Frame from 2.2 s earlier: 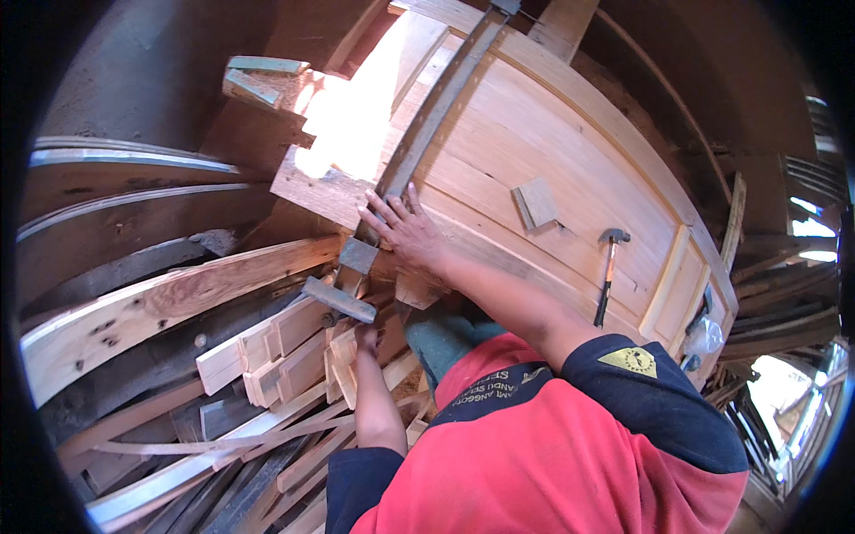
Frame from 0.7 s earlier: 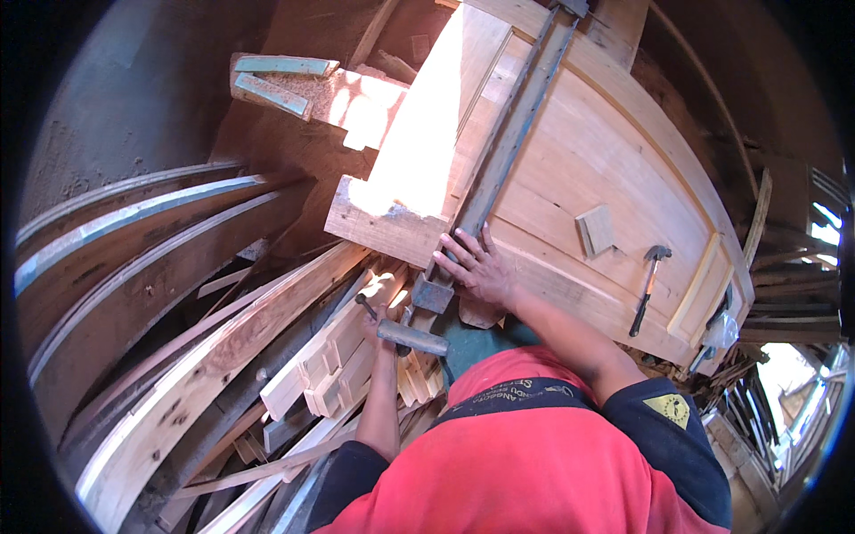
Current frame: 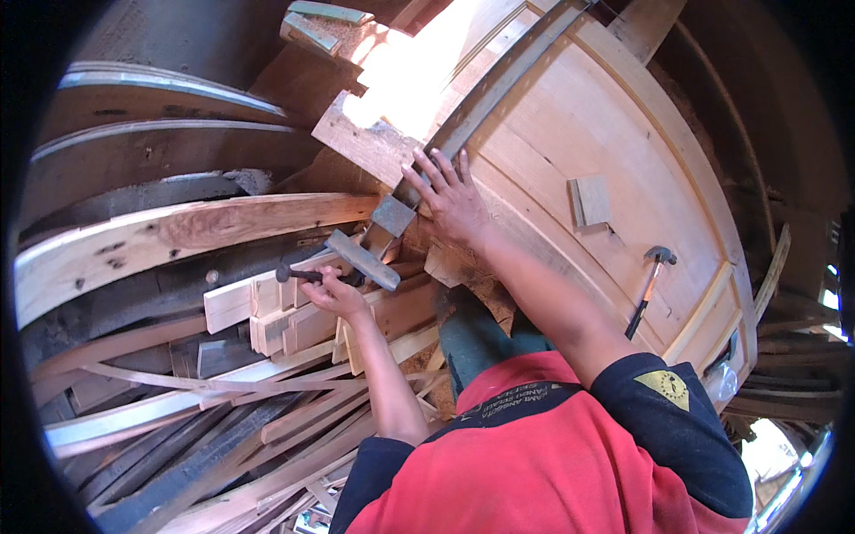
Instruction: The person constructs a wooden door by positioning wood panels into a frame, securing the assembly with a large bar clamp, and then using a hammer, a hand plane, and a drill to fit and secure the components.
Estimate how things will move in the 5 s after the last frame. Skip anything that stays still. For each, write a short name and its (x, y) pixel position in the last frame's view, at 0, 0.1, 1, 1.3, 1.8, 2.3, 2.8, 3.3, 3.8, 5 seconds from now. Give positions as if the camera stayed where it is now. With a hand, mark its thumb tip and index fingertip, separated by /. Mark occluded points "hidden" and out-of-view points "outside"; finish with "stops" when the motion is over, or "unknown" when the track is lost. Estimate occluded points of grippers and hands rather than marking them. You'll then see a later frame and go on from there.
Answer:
dark metal screw handle of the bar clamp: (315, 276) (326, 294) hidden hidden (351, 264) stops
hatchet with a wide steel head and dark handle: hidden hidden (732, 366) (724, 351) (738, 348) (713, 325) (580, 155) (417, 60) (282, 25) (265, 16)
left hand: (324, 270)/(316, 268) (340, 287)/(329, 285) (406, 311)/(398, 288) (387, 311)/(384, 292) (462, 333)/(452, 320) (448, 233)/(434, 217) (328, 136)/(335, 153) (322, 136)/(328, 147) (324, 139)/(333, 145) (324, 141)/(336, 145)
right hand: (423, 223)/(406, 169) (423, 224)/(404, 170) (695, 333)/(703, 335) (696, 351)/(697, 360) (725, 353)/(722, 353) (685, 315)/(687, 317) (595, 215)/(598, 192) outside (345, 10)/(342, 11) (322, 16)/(320, 12)

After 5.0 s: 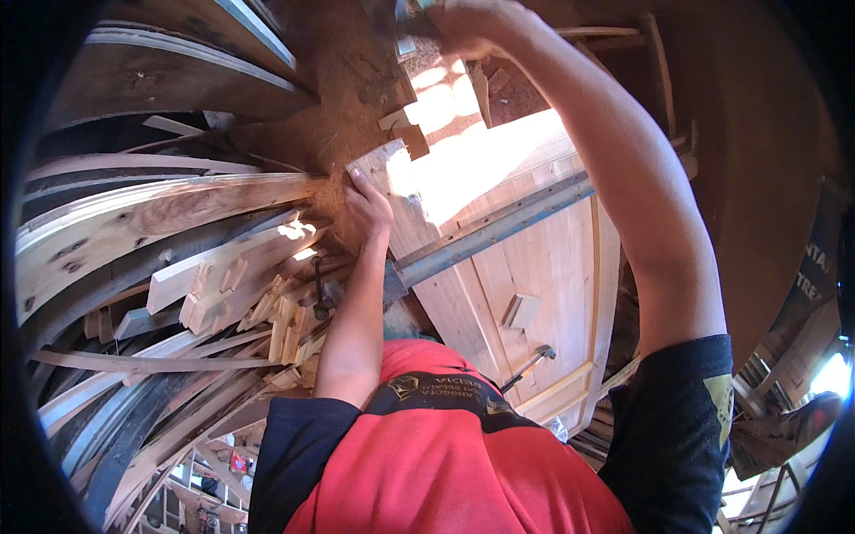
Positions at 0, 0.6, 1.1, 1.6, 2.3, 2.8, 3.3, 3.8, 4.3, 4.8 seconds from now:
hatchet with a wide steel head and dark handle: (417, 19) (398, 28) (437, 70) (546, 51) (553, 80) (559, 81) (566, 245) (560, 272) (568, 268) (563, 265)
left hand: (354, 170)/(356, 169) (357, 170)/(357, 169) (357, 172)/(357, 169) (355, 173)/(352, 174) (351, 174)/(348, 179) (346, 174)/(344, 180) (339, 170)/(334, 175) (327, 167)/(322, 168) (325, 170)/(323, 170) (332, 174)/(318, 168)
right hand: (450, 49)/(447, 34) (437, 75)/(425, 54) (477, 87)/(456, 74) (568, 79)/(563, 64) (564, 98)/(564, 77) (572, 90)/(572, 84) (527, 286)/(543, 269) (530, 299)/(539, 290) (539, 287)/(554, 286) (541, 285)/(556, 281)

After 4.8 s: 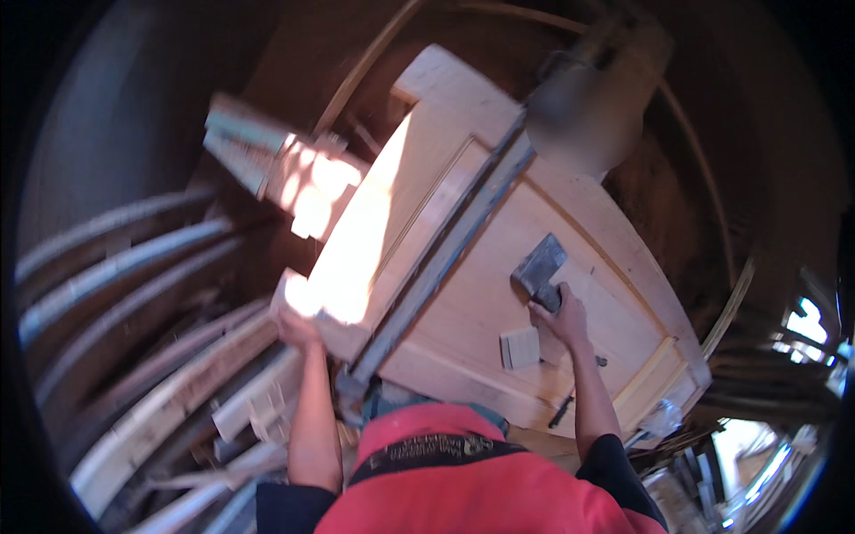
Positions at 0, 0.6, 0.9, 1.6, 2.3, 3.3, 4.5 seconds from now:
hatchet with a wide steel head and dark handle: (542, 278) (269, 191) (281, 209) (307, 245) (398, 124) (487, 390) hidden
left hand: (285, 304)/(278, 300) (282, 304)/(293, 294) (282, 301)/(293, 293) (286, 305)/(298, 296) (284, 305)/(299, 298) (310, 394)/(328, 383) (294, 345)/(300, 350)
right hand: (538, 305)/(556, 290) (310, 192)/(279, 161) (183, 101)/(153, 78) (334, 232)/(330, 225) (431, 107)/(410, 97) (508, 407)/(505, 386) (345, 350)/(327, 327)

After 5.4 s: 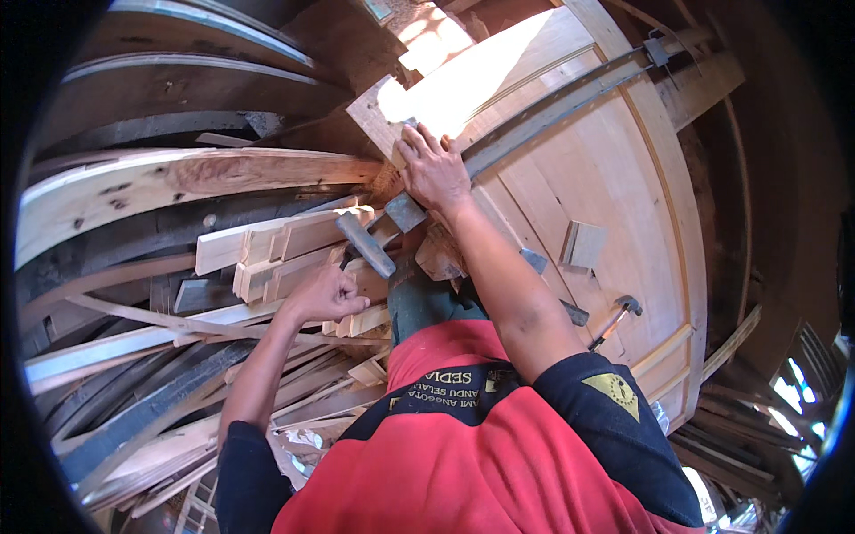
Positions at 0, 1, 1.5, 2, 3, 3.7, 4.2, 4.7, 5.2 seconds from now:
dark metal screw handle of the bar clamp: (343, 263) (374, 273) (371, 267) (367, 263) hidden hidden hidden hidden hidden
blue corded electric drill: hidden hidden hidden (624, 438) (624, 438) (627, 430) (631, 454) (647, 433) (575, 314)
left hand: (365, 303)/(339, 309) (425, 308)/(419, 306) (417, 292)/(412, 291) (408, 281)/(403, 277) (580, 288)/(574, 273) (557, 378)/(554, 361) (564, 384)/(559, 367) (606, 383)/(609, 363) (546, 264)/(567, 192)
right hand: (405, 167)/(405, 141) (413, 173)/(420, 163) (411, 169)/(419, 164) (404, 172)/(412, 164) (554, 428)/(552, 431) (611, 424)/(615, 432) (619, 449)/(618, 451) (623, 465)/(629, 441) (562, 354)/(558, 340)

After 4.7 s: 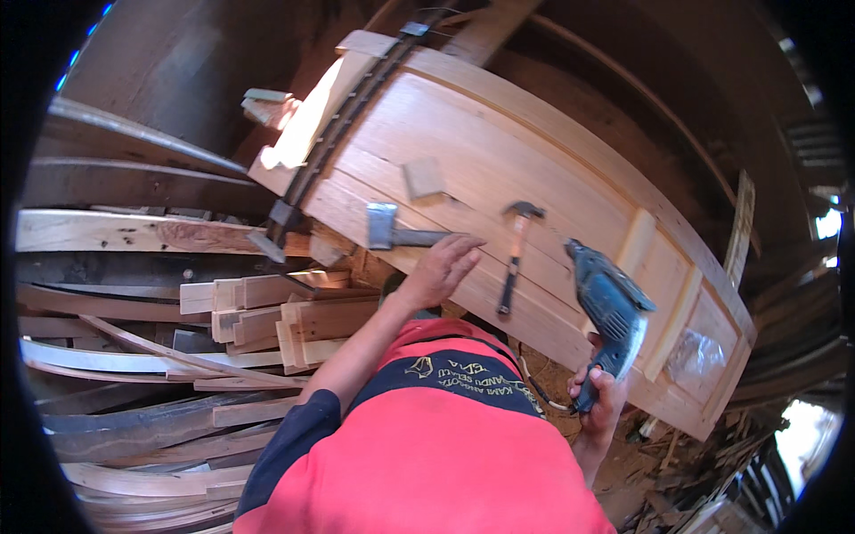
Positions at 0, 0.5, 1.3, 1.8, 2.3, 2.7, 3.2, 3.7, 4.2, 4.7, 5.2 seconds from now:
blue corded electric drill: (613, 307) (244, 132) (237, 126) (234, 127) (237, 129) (239, 132) (244, 134) (250, 134) (245, 133) (229, 118) (229, 122)
left hand: (479, 258)/(481, 243) (229, 125)/(264, 110) (232, 116)/(248, 121) (229, 118)/(249, 120) (234, 123)/(254, 122) (237, 127)/(257, 126) (240, 130)/(260, 129) (244, 129)/(264, 131) (241, 125)/(259, 127) (225, 109)/(240, 114) (226, 114)/(239, 121)
right hand: (602, 369)/(600, 338) (264, 162)/(281, 169) (241, 139)/(260, 144) (239, 139)/(257, 144) (239, 142)/(258, 148) (241, 143)/(259, 148) (247, 147)/(264, 149) (255, 147)/(271, 151) (253, 145)/(269, 149) (231, 128)/(249, 133) (229, 132)/(250, 137)

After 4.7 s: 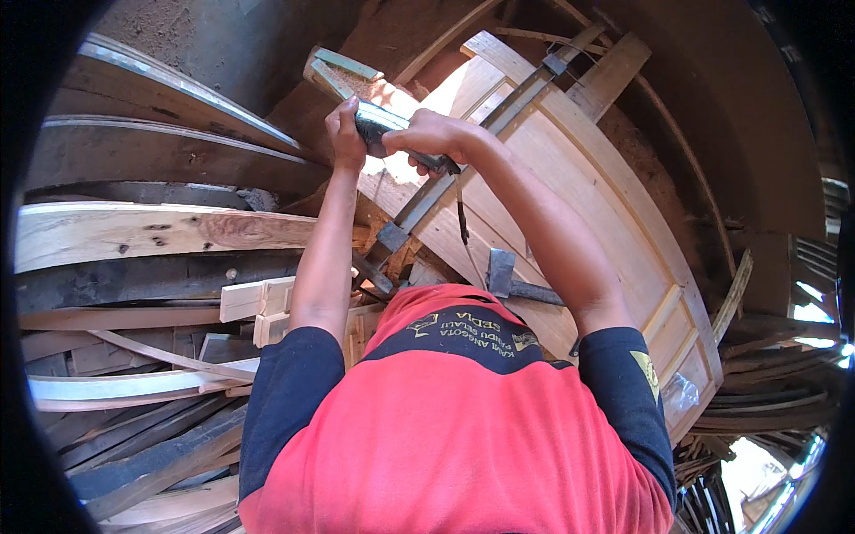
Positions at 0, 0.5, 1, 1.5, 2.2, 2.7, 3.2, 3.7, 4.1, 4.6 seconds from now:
blue corded electric drill: (382, 129) (378, 134) (374, 135) (371, 143) (380, 154) (457, 53) (541, 28) (541, 31) (534, 36) (529, 47)
left hand: (350, 99)/(366, 111) (346, 106)/(359, 118) (343, 112)/(359, 122) (341, 119)/(362, 122) (349, 133)/(369, 136) (421, 28)/(440, 34) outside/(531, 14) (526, 6)/(531, 20) (518, 12)/(524, 26) (514, 21)/(519, 36)
right hand: (386, 147)/(402, 158) (381, 151)/(401, 162) (381, 158)/(396, 162) (376, 161)/(394, 169) (384, 170)/(400, 176) (467, 69)/(480, 88) (542, 34)/(545, 50) (546, 40)/(545, 55) (540, 44)/(540, 57) (535, 51)/(535, 63)

